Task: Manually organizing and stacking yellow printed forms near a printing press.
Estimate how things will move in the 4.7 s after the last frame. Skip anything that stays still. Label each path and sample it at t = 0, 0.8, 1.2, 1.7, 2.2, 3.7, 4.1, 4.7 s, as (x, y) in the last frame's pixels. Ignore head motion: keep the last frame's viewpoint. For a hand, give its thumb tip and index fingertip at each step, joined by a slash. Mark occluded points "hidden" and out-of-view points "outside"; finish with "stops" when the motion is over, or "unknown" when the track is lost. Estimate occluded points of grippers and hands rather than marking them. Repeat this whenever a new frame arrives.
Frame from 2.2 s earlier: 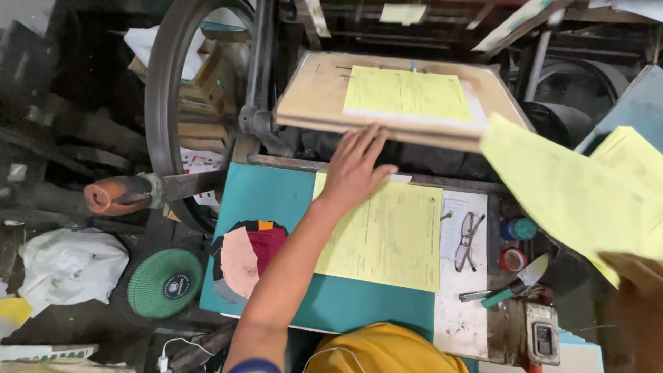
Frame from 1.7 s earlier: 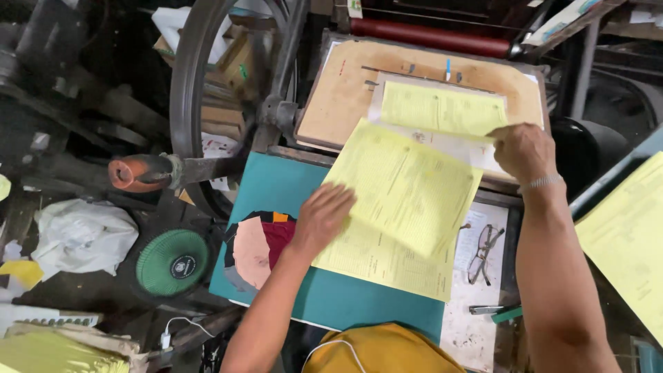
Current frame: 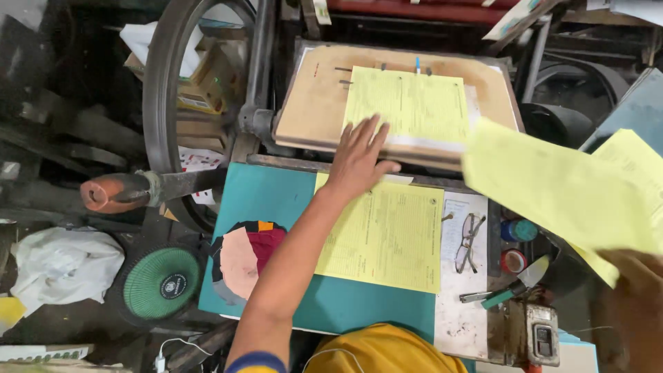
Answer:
yellow printed form: (406, 105) (367, 238) (381, 236) (381, 236) (381, 236) hidden hidden hidden
yellow printed form: (559, 192) (405, 103) (405, 106) (404, 110) (404, 114) (385, 238) (385, 238) hidden
yellow printed form: hidden (608, 220) (608, 220) (621, 210) (458, 140) hidden (415, 106) (374, 230)
yellow printed form: hidden hidden hidden hidden (619, 219) hidden (545, 195) (412, 101)
left hand: (398, 166)/(384, 126) (327, 283)/(307, 243) (342, 290)/(323, 240) (347, 246)/(332, 213) (379, 166)/(374, 133) (343, 278)/(320, 224) (406, 166)/(392, 122) (312, 257)/(323, 241)
right hand: (586, 264)/(587, 241) (455, 147)/(442, 124) (593, 292)/(654, 283) (638, 328)/(635, 323) (513, 181)/(498, 176) unknown

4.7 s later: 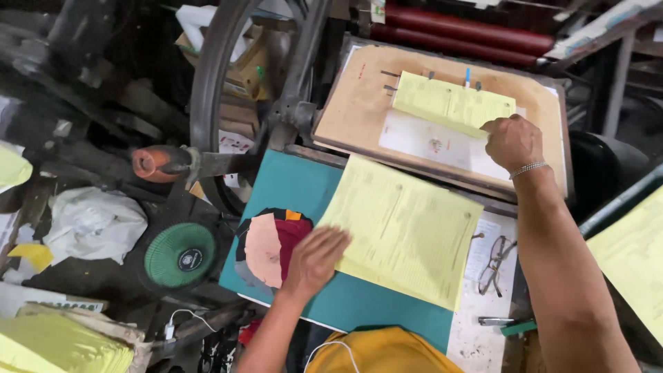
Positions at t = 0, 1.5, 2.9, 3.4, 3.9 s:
yellow printed form: (402, 230) (412, 240) hidden hidden hidden
yellow printed form: (454, 106) (458, 114) (412, 237) stops
yellow printed form: (636, 259) (593, 215) hidden hidden (434, 174)
yellow printed form: hidden hidden outside (643, 242) (475, 122)
left hand: (335, 248)/(348, 234) (441, 166)/(430, 118) (362, 276)/(350, 227) (415, 199)/(410, 168) (388, 180)/(395, 162)
right hand: (496, 137)/(482, 130) (658, 305)/(646, 285) outside (647, 332)/(652, 314) (535, 164)/(521, 159)

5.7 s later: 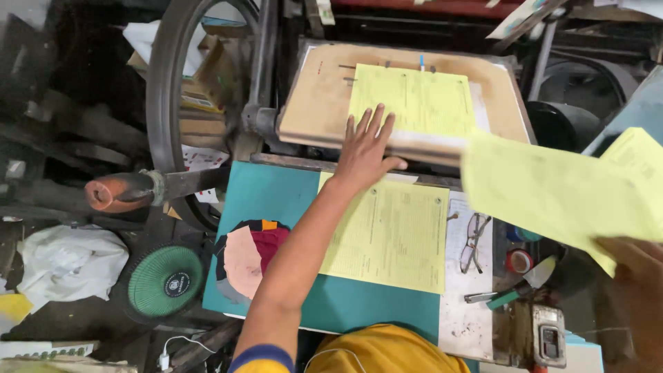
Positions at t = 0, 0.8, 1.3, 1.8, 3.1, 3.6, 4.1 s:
yellow printed form: (411, 100) (368, 237) (382, 226) (382, 226) hidden hidden hidden
yellow printed form: hidden (403, 96) hidden hidden (374, 229) (388, 230) (388, 230)
yellow printed form: hidden (610, 211) (610, 211) (643, 211) hidden hidden (418, 96)
yellow printed form: hidden hidden hidden hidden (619, 212) (574, 197) (541, 185)
left hand: (403, 164)/(388, 117) (326, 277)/(309, 238) (345, 275)/(318, 234) (361, 232)/(343, 196) (343, 283)/(317, 233) (348, 277)/(322, 224) (407, 163)/(393, 121)

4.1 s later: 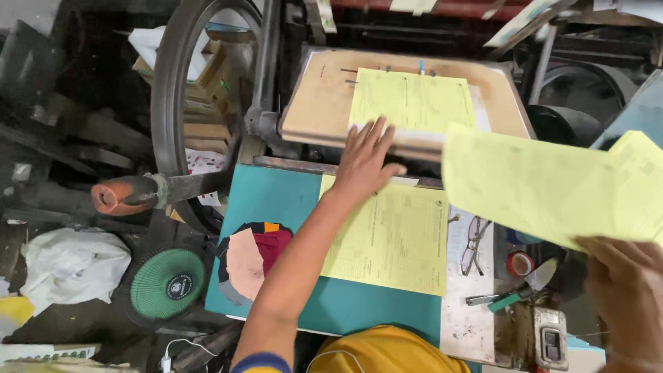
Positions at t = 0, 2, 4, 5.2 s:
yellow printed form: (534, 189) (412, 89) (412, 89) hidden
yellow printed form: hidden hidden (411, 86) (383, 233)
left hand: (402, 167)/(389, 126) (381, 192)/(371, 160) (373, 197)/(364, 170) (345, 287)/(326, 243)

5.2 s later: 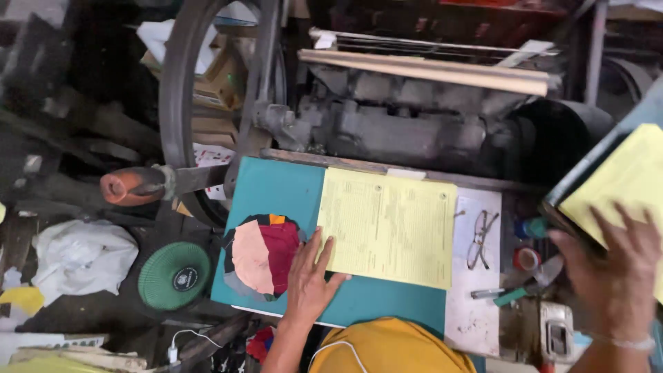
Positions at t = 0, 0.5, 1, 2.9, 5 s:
yellow printed form: (627, 186) (627, 186) (528, 176) hidden (385, 235)
yellow printed form: hidden hidden hidden (609, 202) (411, 87)
left hand: (349, 282)/(331, 239) (350, 278)/(323, 226) (403, 160)/(389, 121) (371, 206)/(362, 180) (381, 194)/(370, 164)

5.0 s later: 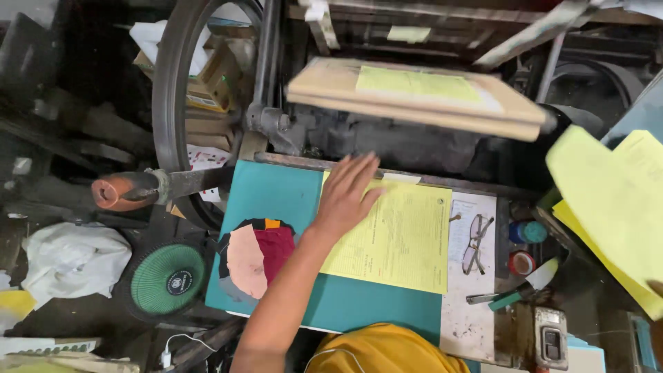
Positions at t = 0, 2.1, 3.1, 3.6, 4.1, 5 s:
yellow printed form: hidden (420, 86) (377, 226) (386, 226) (386, 226) hidden
yellow printed form: hidden hidden (411, 82) hidden hidden (368, 228)
yellow printed form: hidden hidden (616, 205) (616, 205) (518, 154) (409, 97)
left hand: (383, 191)/(373, 160) (395, 177)/(386, 137) (341, 279)/(319, 230) (347, 274)/(329, 222) (396, 178)/(388, 149) (316, 266)/(322, 248)

